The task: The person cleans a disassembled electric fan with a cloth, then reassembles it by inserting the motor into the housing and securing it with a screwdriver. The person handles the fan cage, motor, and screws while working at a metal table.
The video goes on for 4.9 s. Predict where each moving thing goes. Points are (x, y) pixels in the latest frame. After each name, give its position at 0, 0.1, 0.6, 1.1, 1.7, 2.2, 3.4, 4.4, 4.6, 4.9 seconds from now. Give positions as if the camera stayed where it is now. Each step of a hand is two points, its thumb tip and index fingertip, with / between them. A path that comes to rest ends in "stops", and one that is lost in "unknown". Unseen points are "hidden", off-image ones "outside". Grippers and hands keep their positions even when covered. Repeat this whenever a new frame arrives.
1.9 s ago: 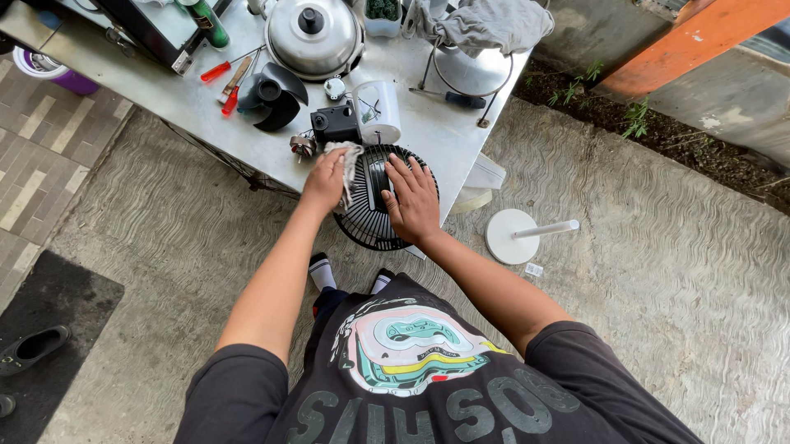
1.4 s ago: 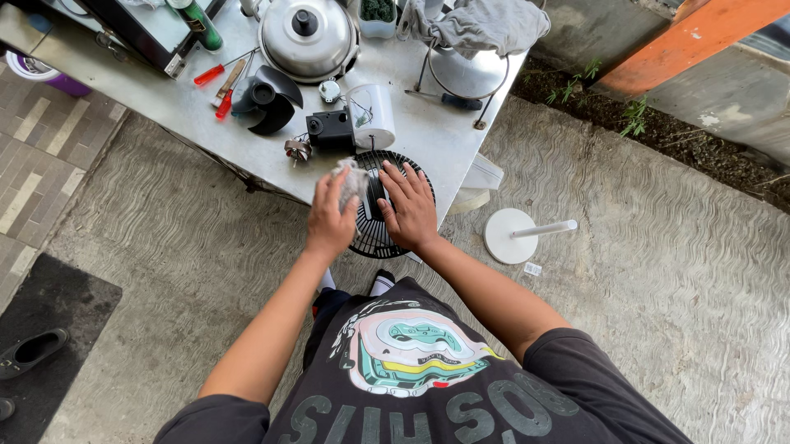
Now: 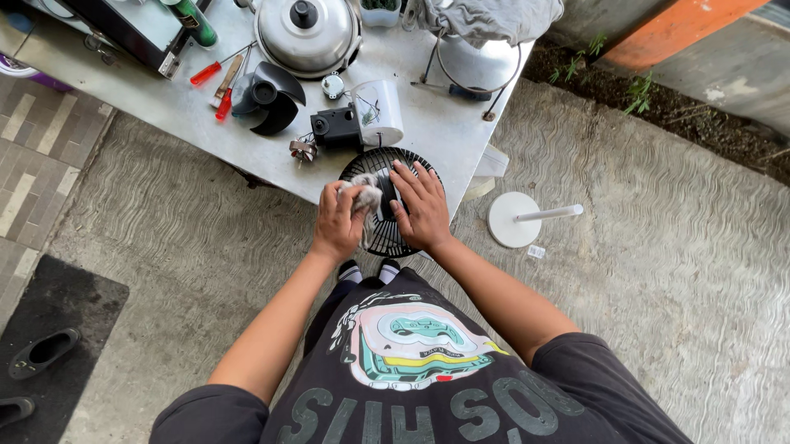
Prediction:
small stained grey cloth: (363, 196) (359, 194) (350, 204) (357, 223) (381, 239) (369, 247) (355, 250) (345, 227) (369, 232) (412, 203)
round black fan cage: (388, 202) (389, 199) (390, 198) (394, 203) (391, 214) (390, 215) (391, 213) (393, 219) (397, 217) (400, 219)
left hand: (365, 205)/(359, 187) (357, 197)/(350, 181) (337, 183)/(334, 188) (345, 218)/(331, 202) (367, 237)/(359, 226) (358, 248)/(350, 245) (342, 247)/(341, 249) (336, 213)/(328, 217) (357, 225)/(349, 227) (406, 203)/(397, 179)
right hand: (394, 202)/(392, 172) (393, 199)/(392, 169) (393, 198)/(391, 169) (398, 205)/(397, 175) (396, 218)/(392, 189) (392, 221)/(388, 192) (394, 219)/(391, 189) (397, 226)/(391, 196) (400, 225)/(394, 195) (430, 203)/(415, 175)

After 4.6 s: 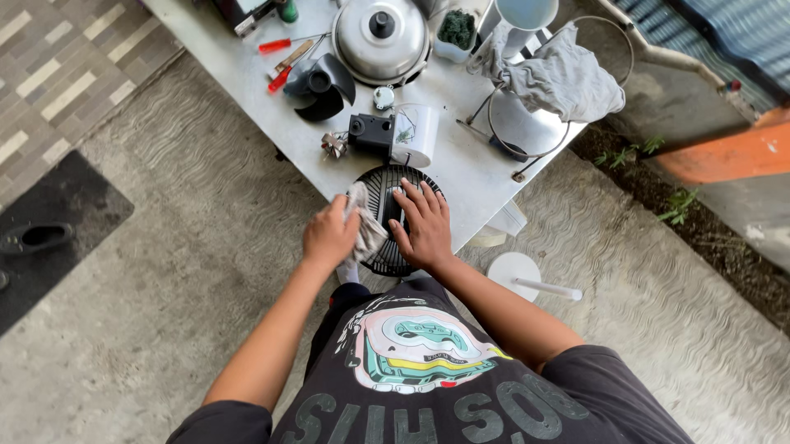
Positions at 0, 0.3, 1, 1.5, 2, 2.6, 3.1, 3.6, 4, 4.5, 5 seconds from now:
small stained grey cloth: (364, 222) (412, 202) (451, 200) (463, 187) (435, 162) (439, 161) (441, 159) (436, 166) (434, 145) (446, 146) (440, 151)
left hand: (354, 211)/(347, 212) (405, 197)/(404, 174) (409, 152)/(421, 102) (412, 156)/(416, 98) (415, 118)/(409, 106) (419, 132)/(422, 117) (405, 156)/(435, 134) (424, 150)/(440, 116) (418, 156)/(434, 122) (425, 146)/(438, 116) (422, 148)/(436, 115)
right hand: (395, 222)/(398, 192) (429, 208)/(423, 179) (434, 207)/(456, 196) (454, 196)/(477, 181) (427, 175)/(443, 152) (437, 177)/(447, 158) (440, 176)/(451, 158) (438, 177)/(440, 160) (436, 160)/(437, 136) (447, 156)/(457, 136) (441, 161)/(446, 146)

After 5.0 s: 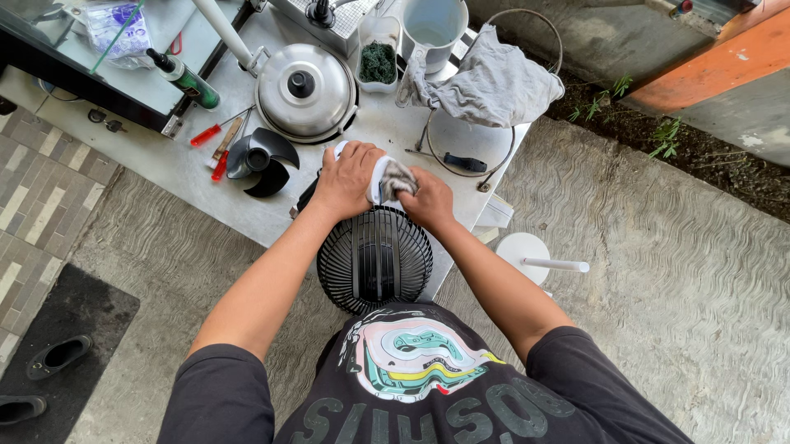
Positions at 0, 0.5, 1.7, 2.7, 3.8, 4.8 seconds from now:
small stained grey cloth: (396, 180) (383, 188) (398, 189) (416, 191) (245, 210) (276, 81)
white plastic fan casing: (365, 170) (368, 167) (372, 171) (318, 143) stops
left hand: (376, 185)/(379, 152) (378, 194)/(380, 151) (373, 184)/(385, 155) (333, 230)/(333, 228) (181, 232)/(171, 215) (126, 102)/(153, 99)
right hand: (400, 189)/(401, 173) (391, 197)/(384, 180) (396, 203)/(398, 192) (405, 215)/(410, 193) (196, 252)/(197, 192) (204, 70)/(251, 61)

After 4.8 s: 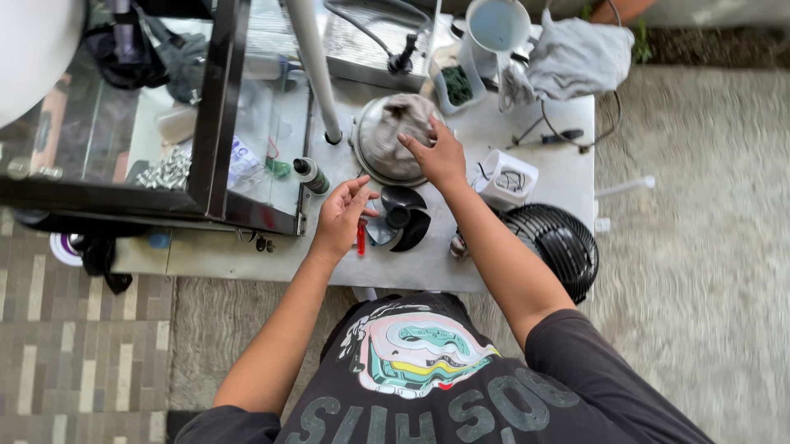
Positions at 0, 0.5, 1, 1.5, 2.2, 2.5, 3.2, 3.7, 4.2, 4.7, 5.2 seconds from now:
small stained grey cloth: (401, 130) (388, 113) stops
round black fan cage: (547, 252) (547, 252) (516, 251) (519, 249) (525, 237) (540, 236) (541, 215) (574, 229) (586, 231) stops
black motor housing: (488, 218) (488, 218) (488, 218) (462, 213) (454, 206) (452, 200) (499, 216) (537, 227) (519, 225) (525, 219) (531, 222)
small metal wired motor: (458, 247) (458, 247) (458, 247) (458, 247) (458, 247) (442, 236) hidden hidden (467, 226) (463, 231) (465, 233)
left hand: (364, 191)/(368, 181) (406, 212)/(406, 218) (454, 234)/(454, 208) (481, 232)/(460, 201) (471, 223)/(450, 208) (467, 216)/(457, 207) (527, 250)/(515, 217) (545, 264)/(565, 238) (495, 259)/(487, 215) (491, 253)/(482, 232) (500, 259)/(484, 241)
right hand: (403, 139)/(432, 117) (492, 217)/(493, 210) (542, 261)/(575, 248) (534, 312)/(578, 247) (549, 299)/(575, 262) (570, 293)/(607, 248) (617, 242)/(585, 228) (603, 250)/(625, 233) (552, 253)/(562, 221) (553, 251)/(566, 215) (560, 256)/(574, 220)

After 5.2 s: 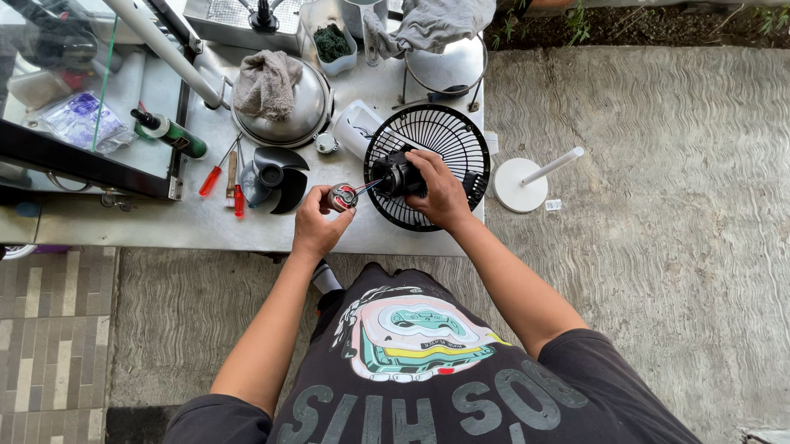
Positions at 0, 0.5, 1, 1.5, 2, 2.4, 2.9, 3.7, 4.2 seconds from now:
round black fan cage: (427, 166) (431, 158) (425, 158) (426, 157) (420, 161) (399, 165) (366, 155) stops
black motor housing: (397, 174) (385, 178) (369, 182) (369, 182) (364, 183) (336, 179) (297, 183) stops
small metal wired motor: (342, 196) (344, 193) (330, 193) (330, 194) (325, 194) (303, 188) (253, 173) stops
left hand: (352, 210)/(336, 194) (352, 209)/(341, 186) (341, 210)/(328, 183) (337, 210)/(328, 181) (321, 201)/(322, 178) (288, 189)/(304, 174) (263, 195)/(238, 143) (255, 192)/(237, 142) (253, 192)/(233, 144)
right hand: (409, 199)/(407, 156) (396, 200)/(395, 162) (385, 202)/(374, 168) (384, 202)/(374, 166) (375, 203)/(369, 166) (346, 201)/(340, 164) (297, 202)/(306, 168) (283, 199)/(313, 174) (282, 199)/(312, 173)

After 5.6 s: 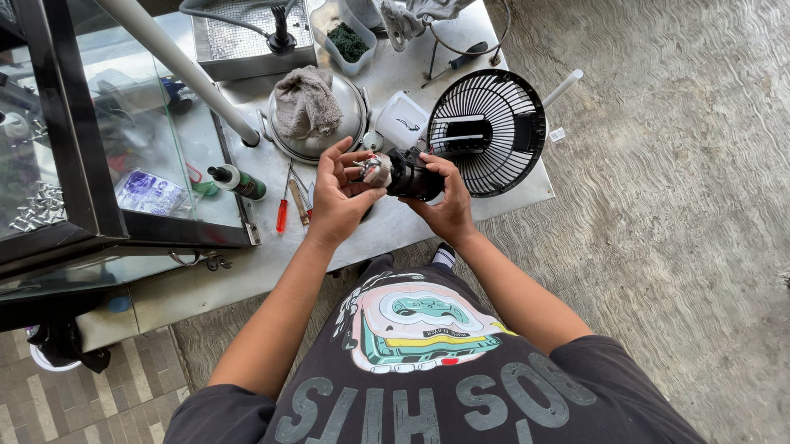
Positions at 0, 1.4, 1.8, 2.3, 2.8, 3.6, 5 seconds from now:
round black fan cage: (486, 132) (513, 120) (526, 123) (550, 124) (550, 123) (534, 126) (525, 124)
black motor housing: (413, 175) (468, 150) (482, 149) (501, 146) (490, 149) (466, 155) (472, 163)
small metal wired motor: (375, 170) (419, 151) (437, 150) (460, 149) (443, 156) (431, 162) (454, 176)
left hand: (382, 190)/(353, 141) (405, 151)/(410, 138) (423, 153)/(425, 140) (451, 153)/(441, 136) (450, 164)/(432, 144) (441, 177)/(426, 154) (465, 198)/(456, 158)
right hand: (402, 199)/(431, 169) (464, 174)/(491, 137) (480, 174)/(503, 132) (497, 171)/(523, 128) (490, 172)/(506, 131) (463, 179)/(476, 139) (464, 182)/(467, 142)

